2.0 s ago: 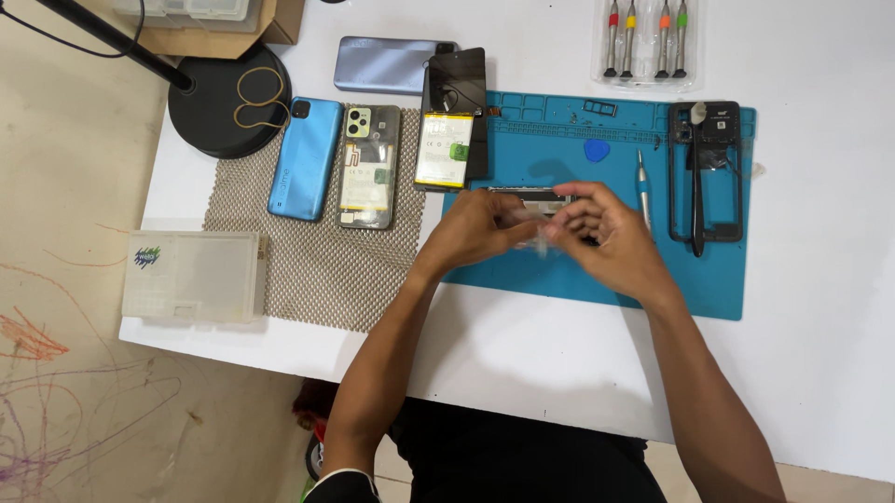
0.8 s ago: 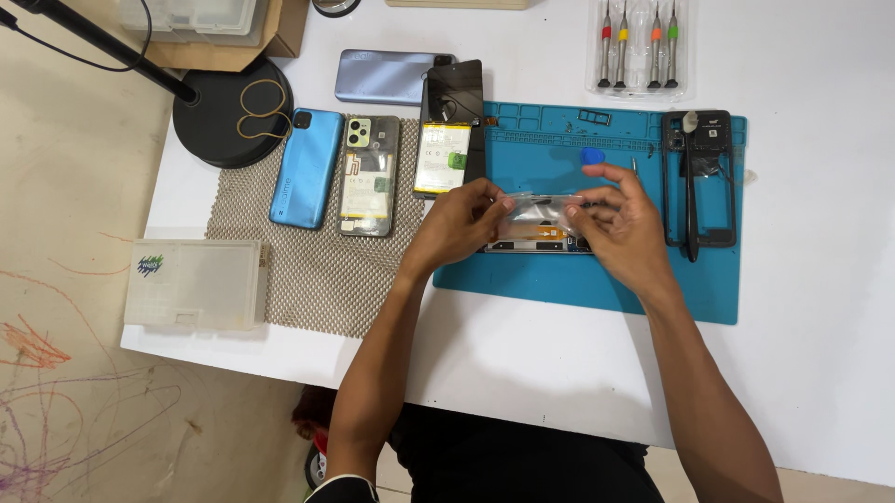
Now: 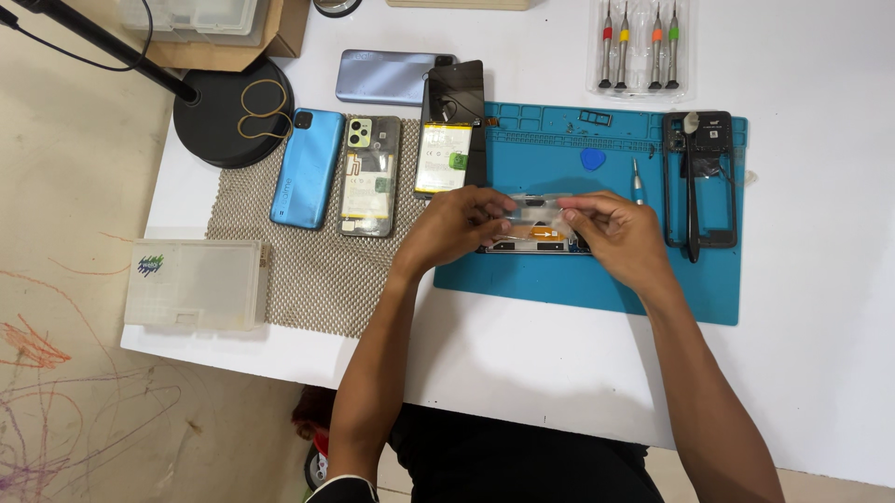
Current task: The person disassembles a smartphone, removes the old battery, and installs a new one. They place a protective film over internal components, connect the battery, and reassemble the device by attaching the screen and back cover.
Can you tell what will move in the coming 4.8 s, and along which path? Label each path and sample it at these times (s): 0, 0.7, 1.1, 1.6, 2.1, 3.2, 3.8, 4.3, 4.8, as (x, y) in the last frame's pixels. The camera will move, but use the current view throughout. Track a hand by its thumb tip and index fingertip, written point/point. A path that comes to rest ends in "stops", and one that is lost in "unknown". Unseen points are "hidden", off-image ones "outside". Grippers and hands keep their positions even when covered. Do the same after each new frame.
left hand: (509, 227)/(510, 207) (509, 228)/(511, 206) (510, 227)/(511, 203) (504, 226)/(505, 203) (506, 219)/(503, 204) (504, 198)/(504, 194) (503, 198)/(501, 193) (503, 200)/(487, 182) (503, 199)/(489, 186)

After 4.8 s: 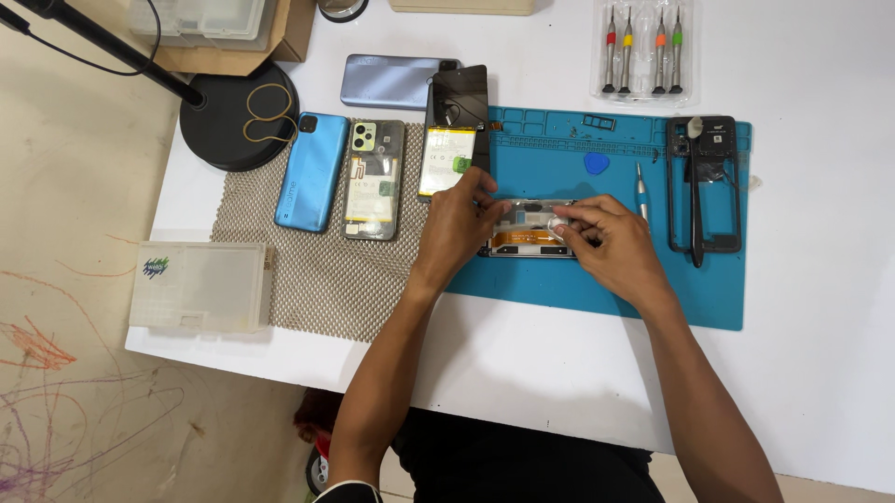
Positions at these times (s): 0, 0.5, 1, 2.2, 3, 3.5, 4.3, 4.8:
left hand: (507, 203)/(493, 189) (508, 202)/(501, 195) (505, 202)/(503, 204) (517, 246)/(514, 209) (512, 247)/(517, 243) (516, 261)/(526, 244) (517, 249)/(510, 257) (517, 254)/(520, 253)
right hand: (555, 233)/(554, 216) (555, 232)/(556, 216) (555, 233)/(555, 212) (549, 252)/(525, 231) (534, 271)/(536, 254) (555, 268)/(553, 256) (572, 261)/(550, 250) (560, 262)/(555, 256)

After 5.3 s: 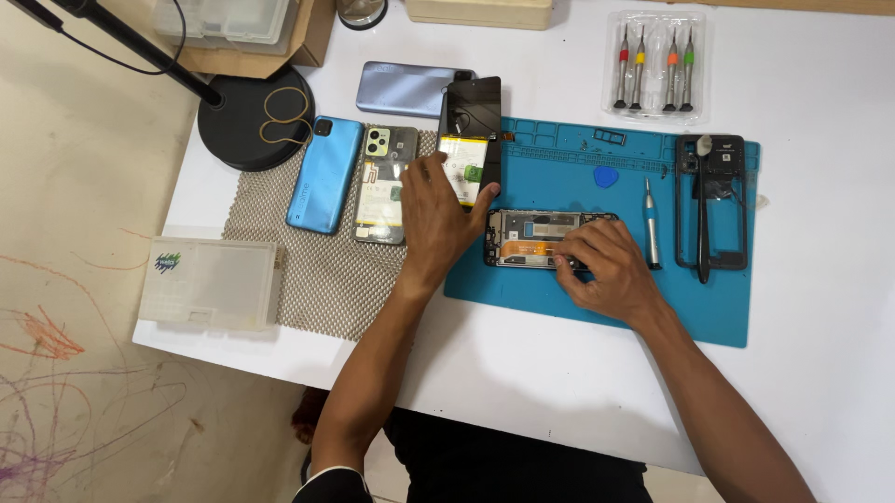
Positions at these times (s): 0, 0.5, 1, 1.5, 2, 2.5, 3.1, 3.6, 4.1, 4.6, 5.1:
white phone battery with yellow edges: (461, 169) (459, 170) (522, 210) (535, 240) (494, 180) (481, 178) (480, 175) (486, 181) (495, 185) (496, 185) (505, 192)
left hand: (493, 187)/(442, 158) (473, 194)/(426, 154) (509, 246)/(512, 202) (514, 272)/(530, 233) (465, 197)/(503, 157) (485, 186)/(497, 160) (491, 199)/(491, 155) (498, 206)/(496, 157) (508, 211)/(511, 167) (509, 211)/(512, 165) (516, 221)/(520, 173)
right hand: (559, 260)/(558, 256) (570, 244)/(572, 239) (597, 226)/(597, 215) (596, 227)/(595, 216) (558, 239)/(558, 215) (528, 220)/(526, 211) (527, 217)/(523, 212) (528, 209)/(527, 208) (552, 223)/(553, 206) (556, 212)/(552, 209) (556, 234)/(558, 212)

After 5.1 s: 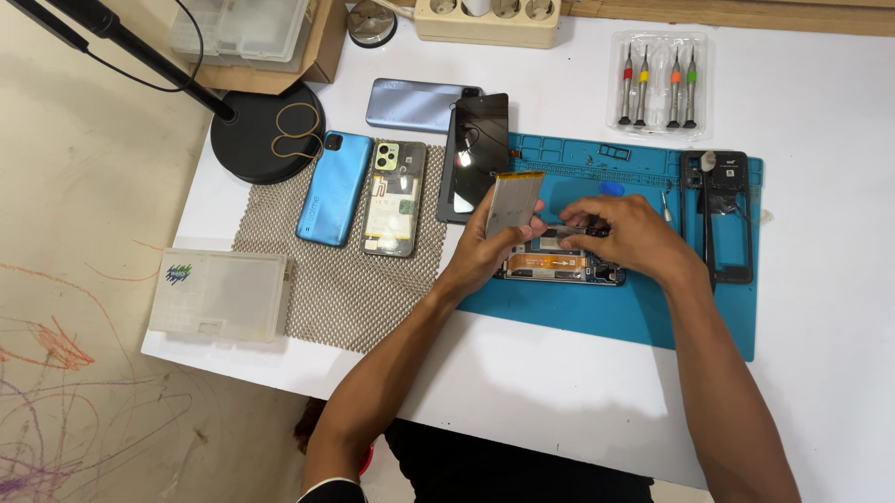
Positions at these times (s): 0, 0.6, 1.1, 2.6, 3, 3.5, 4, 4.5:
white phone battery with yellow edges: (513, 205) (515, 208) (545, 241) (549, 252) (549, 253) (549, 254) (550, 259) (536, 209)
opened smartphone chassis: (558, 256) (558, 256) (558, 256) (558, 256) (558, 256) (562, 256) (561, 259) (551, 190)
left hand: (525, 233)/(529, 187) (510, 215)/(526, 180) (548, 275)/(561, 230) (546, 286)/(543, 256) (543, 272)/(548, 256) (545, 270)/(546, 208) (544, 280)/(543, 225) (535, 218)/(522, 205)
right hand: (564, 247)/(565, 225) (572, 229)/(566, 224) (581, 229)/(568, 219) (573, 231)/(569, 222) (573, 232)/(570, 224) (570, 272)/(571, 225) (571, 280)/(578, 233) (584, 208)/(602, 162)

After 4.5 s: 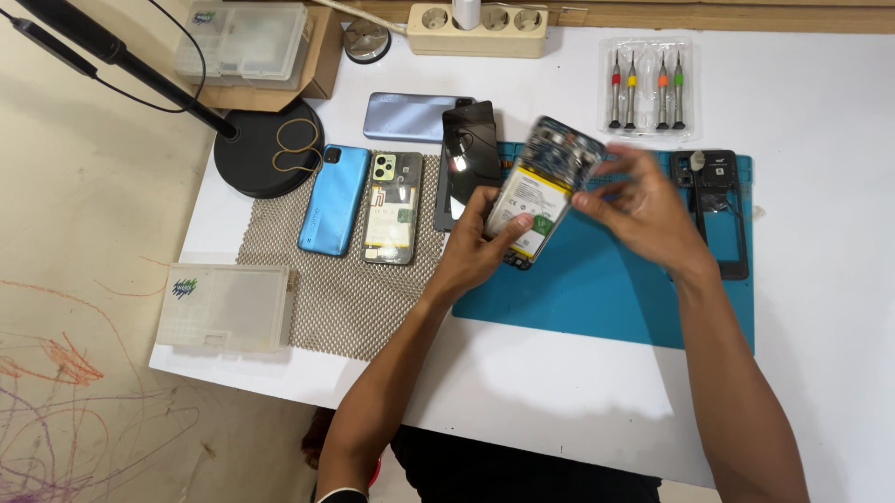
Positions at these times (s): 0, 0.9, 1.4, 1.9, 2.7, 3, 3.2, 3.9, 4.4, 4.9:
white phone battery with yellow edges: (529, 212) (534, 206) (539, 204) (548, 192) (545, 186) stops
opened smartphone chassis: (543, 193) (537, 186) (539, 187) (549, 176) (544, 172) stops
left hand: (528, 220)/(516, 208) (511, 206)/(519, 201) (524, 202)/(526, 194) (526, 179)/(533, 173) (521, 176)/(527, 162) (518, 176)/(525, 162) (517, 176)/(524, 161) (515, 174)/(522, 164) (515, 176)/(523, 167) (531, 182)/(526, 158)
right hand: (575, 209)/(592, 165) (556, 200)/(544, 212) (563, 190)/(550, 203) (575, 180)/(560, 187) (568, 172)/(554, 180) (566, 172)/(552, 181) (564, 170)/(553, 179) (563, 172)/(553, 180) (562, 173)/(551, 182) (569, 171)/(551, 182)

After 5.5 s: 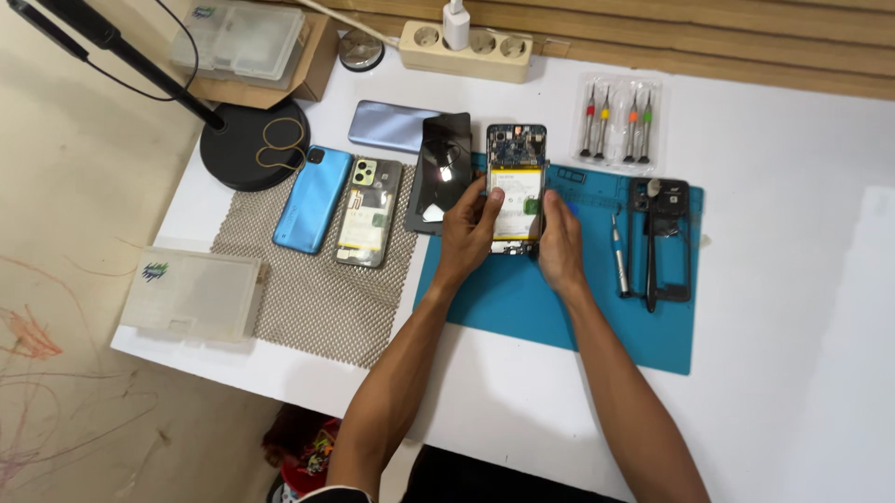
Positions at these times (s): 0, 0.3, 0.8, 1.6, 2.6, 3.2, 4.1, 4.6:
white phone battery with yellow edges: (515, 204) (519, 208) (520, 207) (522, 209) (534, 215) (536, 225) (543, 233) (534, 211)
opened smartphone chassis: (515, 189) (519, 192) (520, 192) (524, 192) (537, 198) (542, 208) (552, 217) (531, 195)
left hand: (501, 192)/(503, 174) (501, 195)/(506, 179) (502, 197)/(509, 180) (506, 199)/(513, 183) (519, 207)/(524, 189) (522, 208)/(531, 199) (533, 218)/(541, 202) (517, 205)/(519, 196)
right hand: (553, 193)/(527, 193) (547, 203)/(532, 195) (539, 210)/(532, 193) (538, 211)/(538, 189) (557, 208)/(541, 206) (581, 201)/(564, 195) (579, 206)/(573, 213) (562, 213)/(560, 192)

